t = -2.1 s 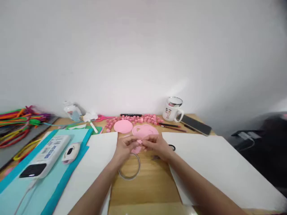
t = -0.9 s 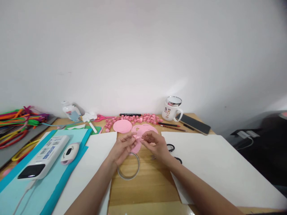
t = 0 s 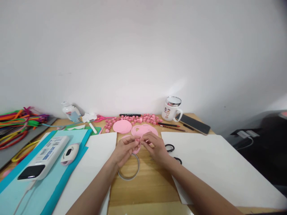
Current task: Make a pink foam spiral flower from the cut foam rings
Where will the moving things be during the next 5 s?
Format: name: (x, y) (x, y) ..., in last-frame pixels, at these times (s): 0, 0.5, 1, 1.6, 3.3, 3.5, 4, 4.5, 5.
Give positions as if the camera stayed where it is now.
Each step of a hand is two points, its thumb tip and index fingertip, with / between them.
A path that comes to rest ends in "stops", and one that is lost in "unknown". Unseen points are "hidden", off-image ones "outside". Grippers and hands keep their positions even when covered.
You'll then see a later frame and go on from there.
pink foam spiral strip: (136, 150) (136, 150) (136, 150) (136, 150) (136, 150) (136, 150) (136, 150) (133, 150) (137, 131)
left hand: (140, 143)/(140, 138) (140, 143)/(138, 141) (141, 141)/(140, 141) (142, 143)/(141, 141) (127, 134)/(128, 131) (130, 142)/(130, 136) (128, 144)/(133, 134) (128, 144)/(133, 135) (129, 133)/(125, 125)
right hand: (143, 142)/(141, 144) (143, 142)/(140, 142) (142, 143)/(138, 139) (142, 143)/(139, 141) (126, 151)/(125, 140) (153, 151)/(151, 146) (162, 156)/(158, 155) (151, 145)/(148, 144) (143, 133)/(142, 129)

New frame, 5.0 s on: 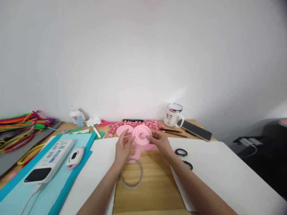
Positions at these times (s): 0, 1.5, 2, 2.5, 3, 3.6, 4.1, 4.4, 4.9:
pink foam spiral strip: (142, 136) (139, 151) (139, 149) (138, 146) (137, 148) stops
left hand: (134, 137)/(130, 130) (136, 139)/(137, 139) (135, 139)/(136, 139) (138, 140)/(139, 140) (138, 141)/(138, 141) stops
right hand: (147, 137)/(146, 133) (142, 146)/(142, 144) (143, 143)/(143, 143) (144, 140)/(143, 142) (143, 143)/(139, 142) stops

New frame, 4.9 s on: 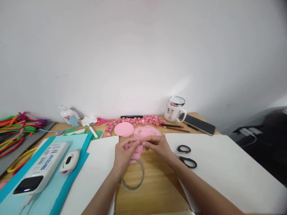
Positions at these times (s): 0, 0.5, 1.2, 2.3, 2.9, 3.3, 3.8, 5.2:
right hand: (143, 144)/(140, 143) (143, 144)/(143, 141) (145, 141)/(144, 136) (143, 145)/(144, 137) (145, 141)/(145, 136) (144, 143)/(146, 140) (144, 142)/(145, 142) (147, 144)/(149, 142)

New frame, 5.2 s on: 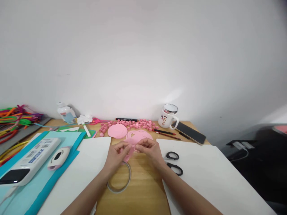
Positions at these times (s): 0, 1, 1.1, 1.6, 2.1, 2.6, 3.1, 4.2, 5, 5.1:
right hand: (136, 147)/(138, 145) (138, 147)/(137, 144) (138, 147)/(138, 144) (138, 146)/(136, 145) (138, 148)/(138, 146) (138, 147)/(137, 146) (138, 147)/(138, 146) (140, 143)/(139, 142) stops

